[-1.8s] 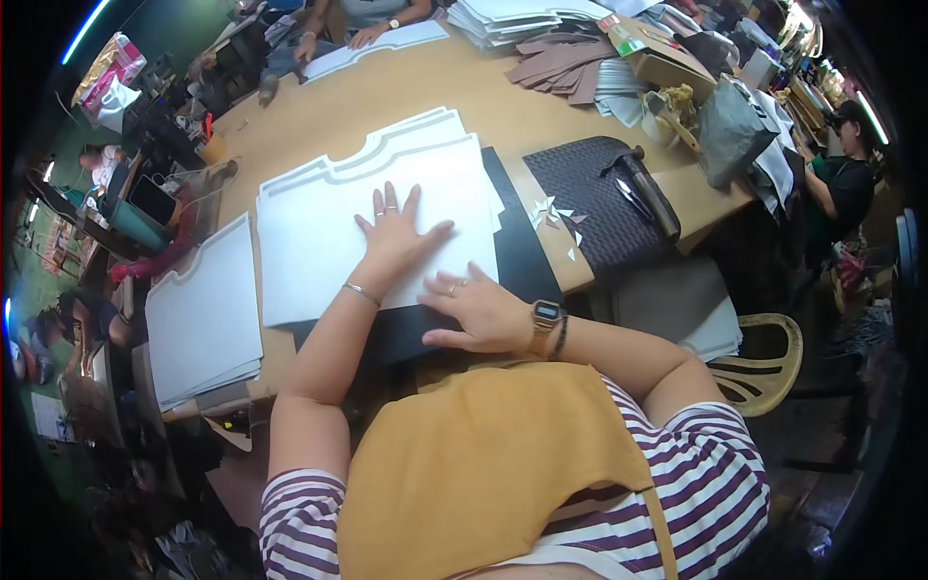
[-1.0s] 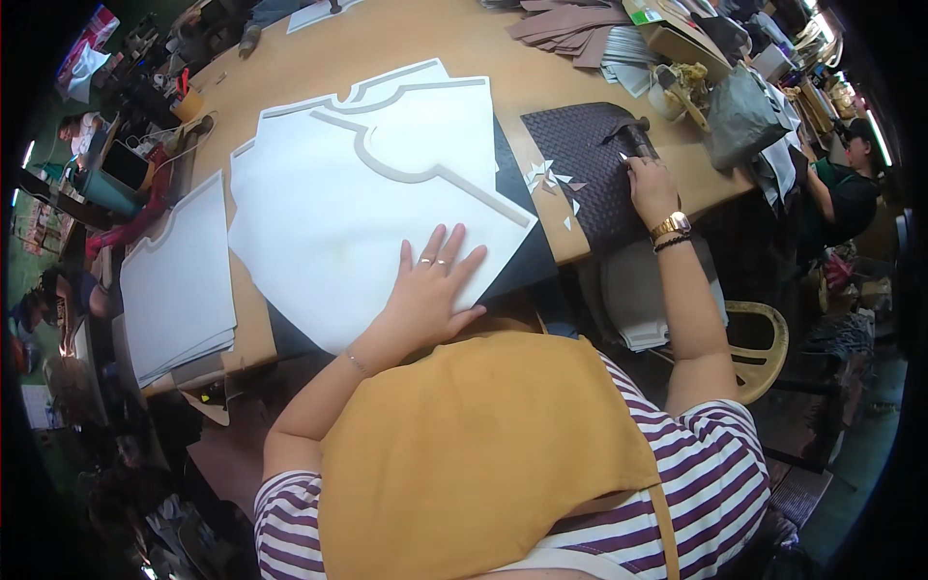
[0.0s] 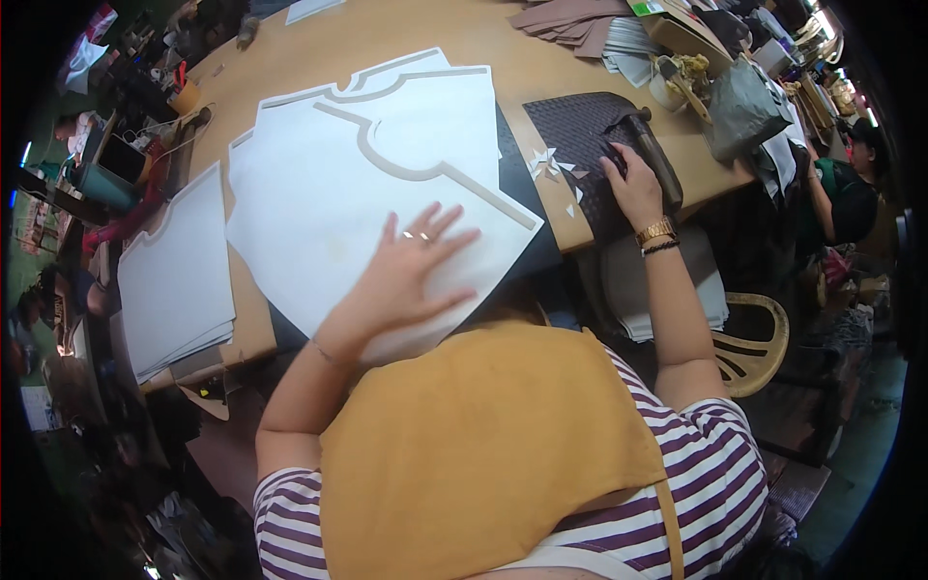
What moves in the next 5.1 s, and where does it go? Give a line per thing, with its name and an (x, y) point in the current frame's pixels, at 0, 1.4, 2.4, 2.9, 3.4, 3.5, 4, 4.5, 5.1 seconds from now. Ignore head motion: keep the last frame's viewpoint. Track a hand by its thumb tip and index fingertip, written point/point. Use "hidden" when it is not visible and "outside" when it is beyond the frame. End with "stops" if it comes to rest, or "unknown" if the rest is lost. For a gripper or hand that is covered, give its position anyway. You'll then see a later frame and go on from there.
white fabric panel with taped notched edge: (374, 225) (395, 240) (395, 240) (395, 240) (395, 240) (395, 240) (395, 240) (395, 240) (376, 224)
black thread snips: (616, 158) (631, 173) stops
white fabric panel with taped notched edge: (445, 119) (459, 131) (474, 135) (474, 135) (474, 135) (474, 135) (474, 135) (475, 134) (462, 128)
left hand: (465, 289)/(476, 233) (300, 99)/(285, 87) (233, 140)/(236, 133) (263, 107)/(259, 97) (249, 101)/(250, 82) (239, 99)/(236, 82) (251, 114)/(230, 97) (307, 115)/(284, 118) (304, 100)/(300, 94)
right hand: (605, 160)/(614, 146) (618, 171)/(624, 160) stops

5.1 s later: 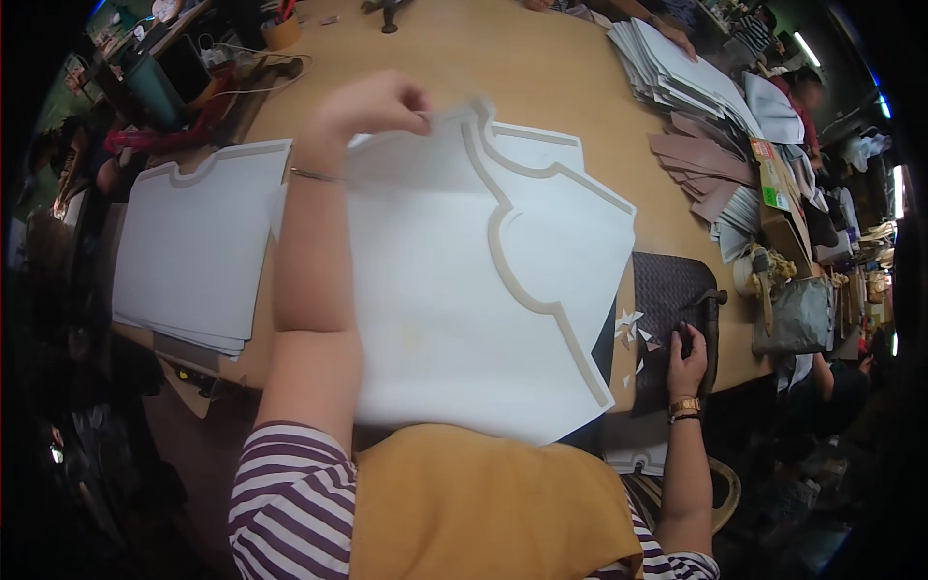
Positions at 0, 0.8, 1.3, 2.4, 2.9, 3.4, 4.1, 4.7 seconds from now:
white fabric panel with taped notched edge: (432, 290) (430, 293) (430, 293) (430, 293) (430, 293) (454, 309) (428, 292) (420, 291)
black thread snips: (684, 339) (693, 327) (694, 331) (690, 328) (688, 321) (691, 313) (590, 439) hidden
left hand: (423, 129)/(419, 115) (402, 124)/(380, 113) (358, 147)/(336, 130) (440, 138)/(421, 108) (487, 158)/(468, 118) (500, 381)/(524, 317) (463, 416)/(500, 383) (466, 401)/(497, 377)
right hand: (677, 336)/(685, 327) (687, 322)/(694, 314) (688, 323)/(695, 315) (684, 321)/(693, 314) (682, 316)/(693, 309) (690, 306)/(695, 301) (580, 439)/(588, 427) (658, 449)/(659, 446)

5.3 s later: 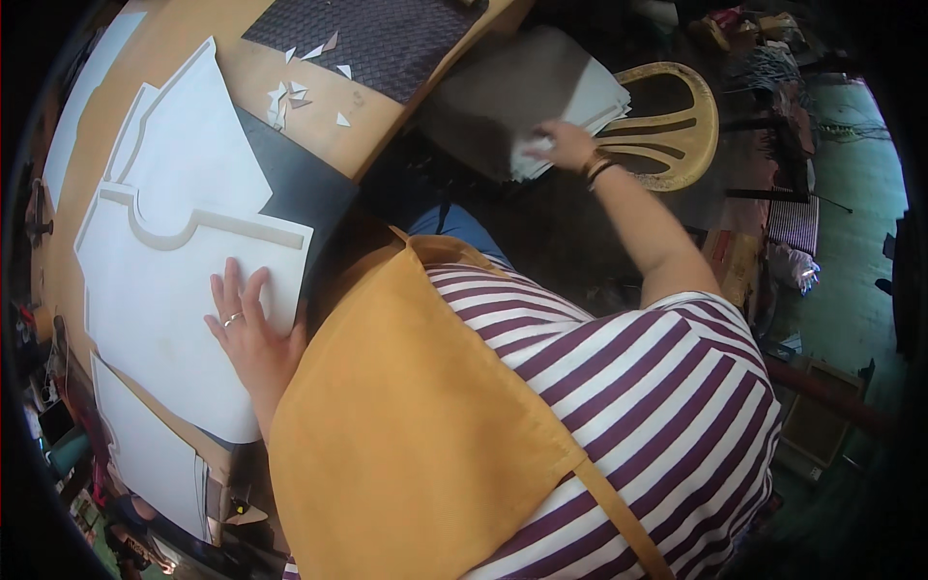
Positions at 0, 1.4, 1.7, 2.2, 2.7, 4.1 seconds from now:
white fabric panel with taped notched edge: (186, 297) (189, 294) (196, 294) (209, 283) hidden (263, 274)
black thread snips: hidden (332, 104) (243, 157) (232, 171) (234, 176) (236, 213)
left hand: (291, 306)/(261, 271) (286, 308)/(259, 249) (291, 315)/(263, 256) (303, 314)/(274, 253) unknown
right hand: (528, 150)/(539, 130) (305, 94)/(307, 123) (223, 157)/(242, 179) (215, 174)/(237, 181) (216, 180)/(240, 187) (241, 237)/(231, 204)

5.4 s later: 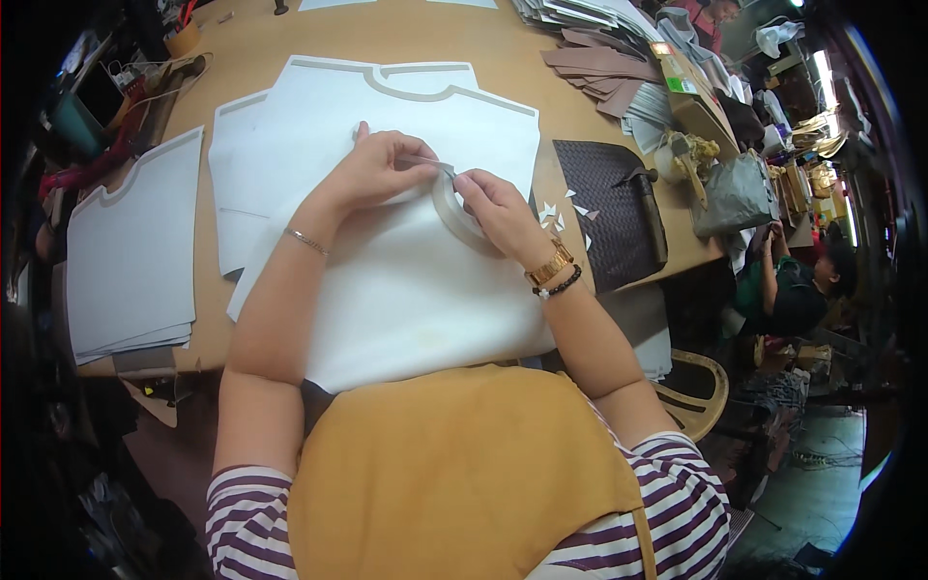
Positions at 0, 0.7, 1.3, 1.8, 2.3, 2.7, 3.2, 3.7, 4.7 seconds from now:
white fabric panel with taped notched edge: (406, 275) (392, 275) (374, 242) stops
left hand: (432, 174)/(429, 168) (421, 155)/(419, 124) (636, 563)/(671, 555) (676, 561)/(704, 555) (667, 551)/(688, 546) (644, 552)/(664, 547) (570, 497)/(596, 493) (505, 510)/(535, 507) (372, 558)/(406, 563)
right hand: (458, 181)/(449, 193) (498, 165)/(486, 178) (591, 188)/(604, 183) (591, 183)/(604, 180) (587, 189)/(598, 185) (589, 194)/(600, 189) stops

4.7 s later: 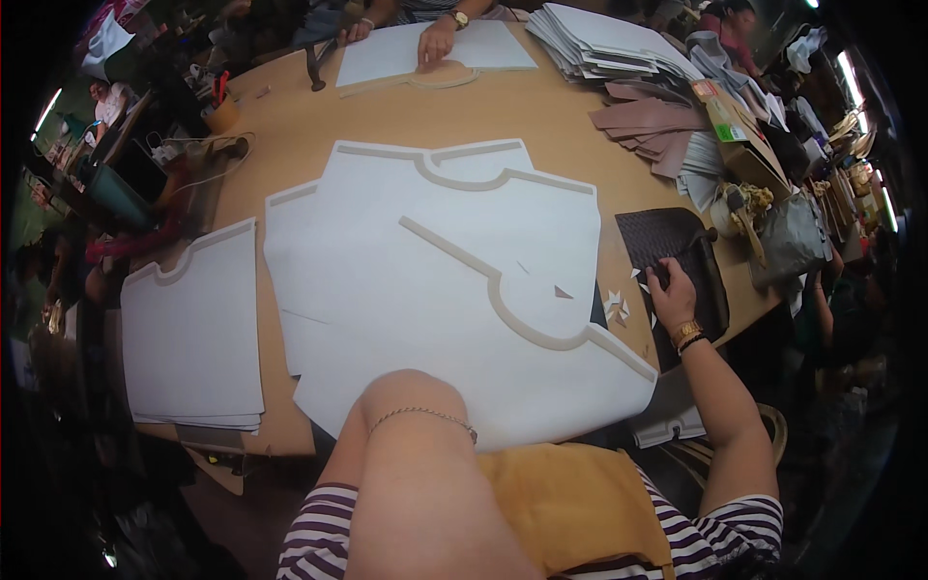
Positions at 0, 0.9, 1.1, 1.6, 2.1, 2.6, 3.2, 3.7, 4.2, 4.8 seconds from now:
black thread snips: (660, 274) (660, 273) (661, 273) (660, 273) (661, 274) (660, 272) (664, 276) (660, 273) (661, 273) (712, 169)
left hand: outside outside outside outside outside outside outside/(422, 579) (498, 128)/(431, 52) (494, 109)/(427, 45) (621, 208)/(617, 142)
right hand: (650, 271)/(661, 264) (649, 273)/(660, 266) (649, 273)/(659, 266) (650, 270)/(660, 264) (649, 273)/(660, 266) (648, 271)/(660, 264) (652, 279)/(663, 272) (648, 273)/(658, 266) (649, 273)/(660, 265) (705, 161)/(701, 159)

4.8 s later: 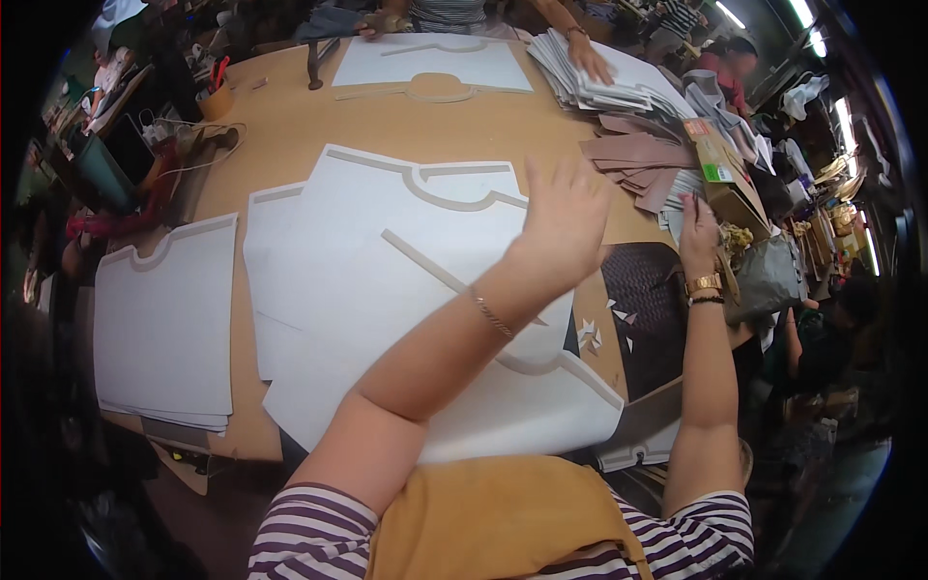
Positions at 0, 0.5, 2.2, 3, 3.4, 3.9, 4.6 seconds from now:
white fabric panel with taped notched edge: (428, 341) (428, 341) (428, 341) (428, 341) (428, 341) (428, 341) (453, 393)
black thread snips: (695, 207) hidden (613, 236) (614, 237) hidden hidden (632, 243)
left hand: (603, 241)/(606, 177) (664, 284)/(664, 219) (481, 145)/(446, 136) (526, 173)/(494, 141) (626, 291)/(620, 244) (632, 301)/(630, 251) (401, 415)/(376, 355)
right hand: (688, 199)/(684, 197) (607, 245)/(613, 237) (619, 238)/(619, 237) (620, 240)/(620, 238) (615, 242)/(617, 239) (618, 241)/(617, 237) (629, 252)/(623, 246)

